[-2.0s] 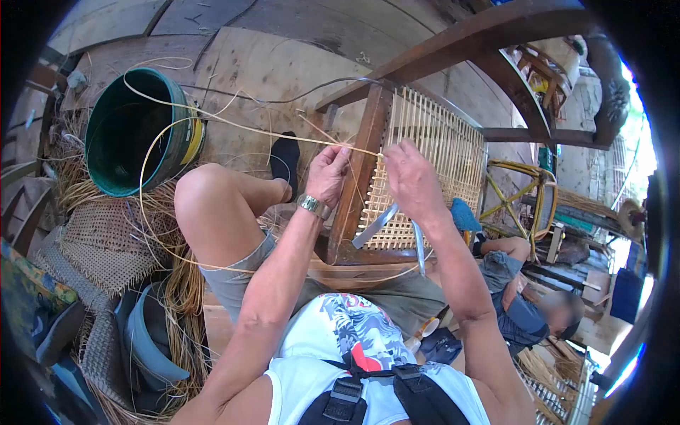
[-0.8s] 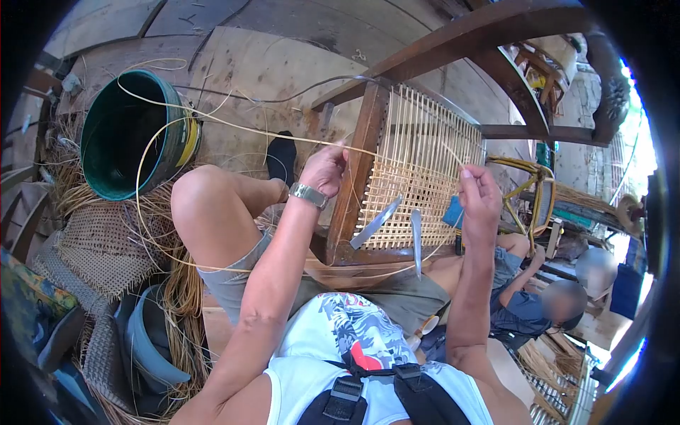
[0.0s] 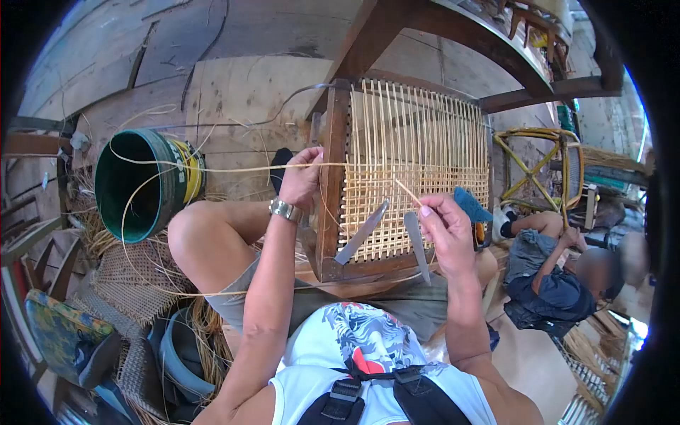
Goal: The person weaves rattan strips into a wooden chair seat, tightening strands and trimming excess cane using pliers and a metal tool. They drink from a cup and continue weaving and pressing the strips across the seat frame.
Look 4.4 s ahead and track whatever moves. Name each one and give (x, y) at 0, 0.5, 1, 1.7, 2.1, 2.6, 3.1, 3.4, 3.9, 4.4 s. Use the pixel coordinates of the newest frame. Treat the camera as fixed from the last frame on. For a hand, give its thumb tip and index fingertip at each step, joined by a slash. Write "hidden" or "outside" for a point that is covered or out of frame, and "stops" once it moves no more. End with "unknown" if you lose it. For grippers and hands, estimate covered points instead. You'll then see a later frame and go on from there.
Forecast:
long rattan strip: (126, 207) (138, 186) (146, 174) (137, 183) (134, 189) (128, 196) (127, 200) (126, 202) (126, 203) (124, 209)
short rattan strand end: (327, 210) (323, 225) (323, 225) (315, 232) (316, 230) (315, 227) (314, 229) (314, 228) (317, 226) (318, 221)
left hand: (326, 154)/(328, 151) (337, 167)/(340, 163) (333, 169)/(339, 159) (319, 168)/(324, 158) (327, 167)/(328, 164) (328, 167)/(332, 161) (324, 172)/(330, 166) (326, 171)/(330, 164) (327, 168)/(329, 158) (326, 164)/(328, 151)
right hand: (424, 209)/(418, 204) (440, 207)/(435, 204) (443, 201)/(437, 198) (448, 200)/(442, 197) (450, 205)/(444, 201) (446, 209)/(440, 205) (445, 213)/(441, 208) (444, 212)/(440, 208) (432, 201)/(428, 195) (405, 191)/(399, 186)

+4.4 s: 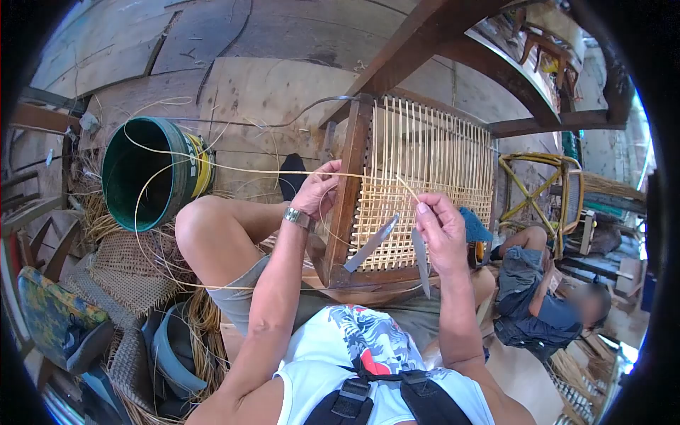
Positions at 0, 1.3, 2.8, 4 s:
long rattan strip: (139, 197) (136, 200) (136, 212) (127, 226)
flat metal weaving tool: (422, 261) (422, 261) (422, 261) (389, 269)
left hand: (342, 174)/(344, 161) (340, 176)/(346, 171) (342, 173)/(353, 169) (342, 170)/(338, 182)
right hand: (419, 207)/(414, 201) (428, 212)/(423, 206) (410, 191)/(411, 188) (399, 183)/(382, 196)

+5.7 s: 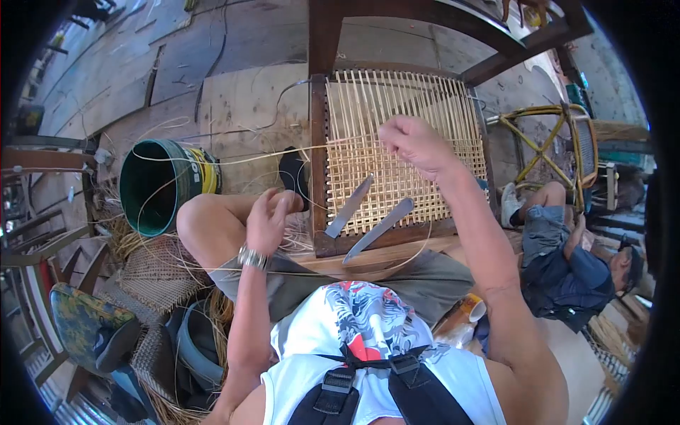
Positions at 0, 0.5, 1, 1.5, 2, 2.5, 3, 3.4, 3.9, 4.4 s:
long rattan strip: (142, 207) (186, 247) (146, 254) (133, 253) (132, 258) (130, 247) (174, 223) (175, 228) (166, 223) (162, 226)
left hand: (285, 199)/(274, 190) (387, 200)/(394, 190) (419, 197)/(426, 193) (395, 224)/(395, 220) (396, 245)/(397, 236) (392, 234)/(394, 223) (393, 208)/(402, 196) (381, 211)/(387, 199) (363, 203)/(370, 209) (379, 218)/(372, 222)
right hand: (380, 130)/(383, 139) (454, 209)/(443, 218) (437, 232)/(431, 226) (412, 246)/(407, 241) (409, 242)/(403, 242) (410, 231)/(407, 220) (409, 211)/(405, 207) (397, 216)/(394, 211) (397, 225)/(394, 221) (384, 225)/(380, 224)

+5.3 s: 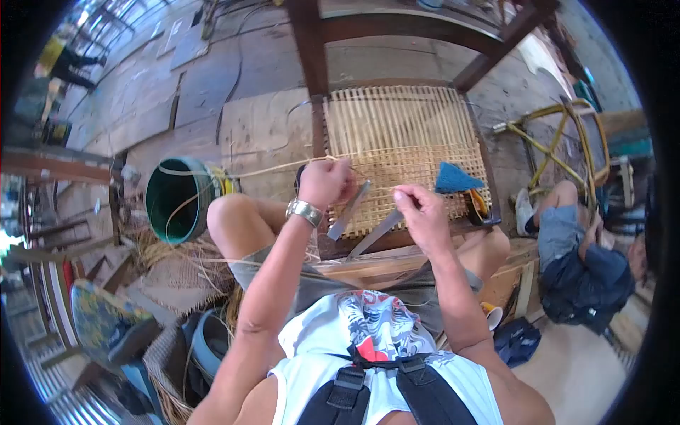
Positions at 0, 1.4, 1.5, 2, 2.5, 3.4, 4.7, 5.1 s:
long rattan strip: (170, 217) (165, 222) (166, 223) (165, 224) (165, 224) (171, 199) (170, 189) (170, 189)
short rattan strand end: (356, 172) (360, 184) (360, 184) (361, 185) (360, 184) (353, 172) stops
left hand: (351, 162)/(353, 173) (361, 188)/(340, 192) (361, 190)/(341, 193) (362, 190)/(345, 190) (353, 188)/(338, 191) (330, 154)/(342, 157) (342, 160)/(341, 157) (341, 161)/(339, 159)
right hand: (398, 195)/(394, 193) (428, 203)/(424, 199) (427, 202)/(424, 199) (430, 201)/(426, 197) (432, 201)/(428, 197) (366, 171)/(366, 166) stops

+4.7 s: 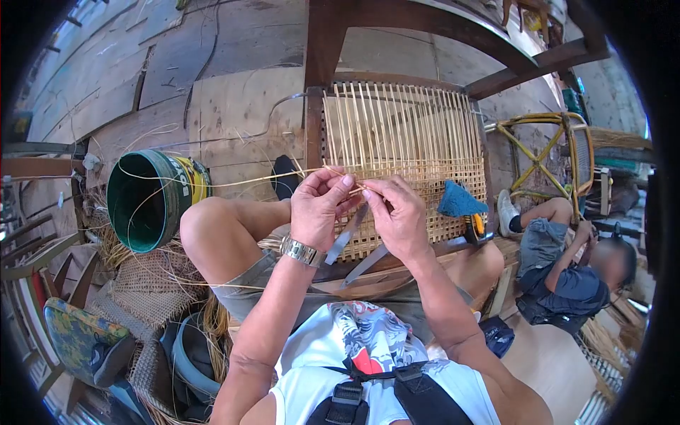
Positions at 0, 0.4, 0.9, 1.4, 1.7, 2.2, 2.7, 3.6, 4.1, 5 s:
left hand: (346, 176)/(343, 171) (345, 178)/(341, 173) (346, 180)/(341, 177) (345, 181)/(340, 177) (344, 179)/(339, 176) (347, 182)/(341, 177) (346, 182)/(339, 178) (350, 186)/(341, 181) (348, 191)/(346, 188) (341, 188)/(334, 190)
right hand: (371, 192)/(371, 183) (371, 192)/(371, 184) (369, 191)/(369, 185) (369, 193)/(369, 186) (369, 193)/(369, 186) (366, 192)/(367, 186) (363, 194)/(362, 196) (363, 196)/(366, 189) (369, 199)/(372, 194) (360, 198)/(361, 191)

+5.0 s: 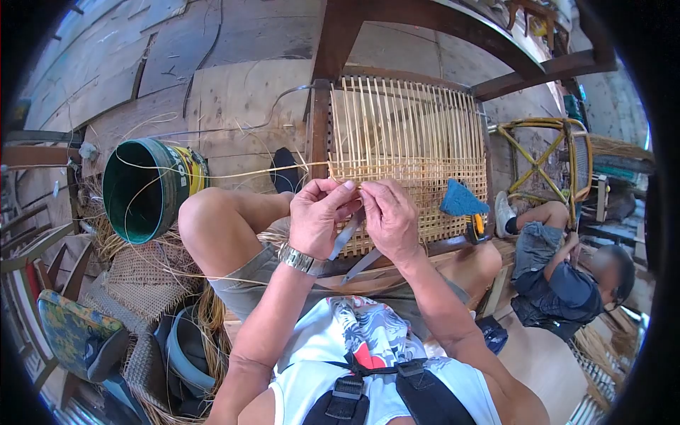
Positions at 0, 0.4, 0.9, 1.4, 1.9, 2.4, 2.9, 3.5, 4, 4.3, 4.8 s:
long rattan strip: (129, 206) (129, 203) (130, 204) (130, 206) (131, 213) (130, 211) (129, 214) (135, 212) (133, 214) (134, 218) (137, 225)
short rattan strand end: (356, 189) (355, 188) (351, 192) (348, 187) (349, 200) (347, 202) (342, 194) (338, 192) (321, 190) (333, 191) hidden
left hand: (347, 183)/(340, 185) (348, 184)/(342, 186) (343, 184)/(343, 184) (344, 184)/(347, 189) (341, 189)/(330, 180) (340, 191)/(326, 183) (333, 195)/(331, 190) (332, 181)/(327, 181) (309, 161)/(305, 162) (329, 169)/(328, 169) (327, 172)/(325, 170)
right hand: (367, 193)/(368, 186) (363, 194)/(365, 186) (363, 194)/(364, 189) (355, 197)/(359, 189) (371, 200)/(368, 199) (354, 217)/(364, 213) (347, 199)/(347, 206) (347, 206)/(343, 211) (361, 210)/(359, 212) (336, 189)/(336, 198) (346, 197)/(348, 196)

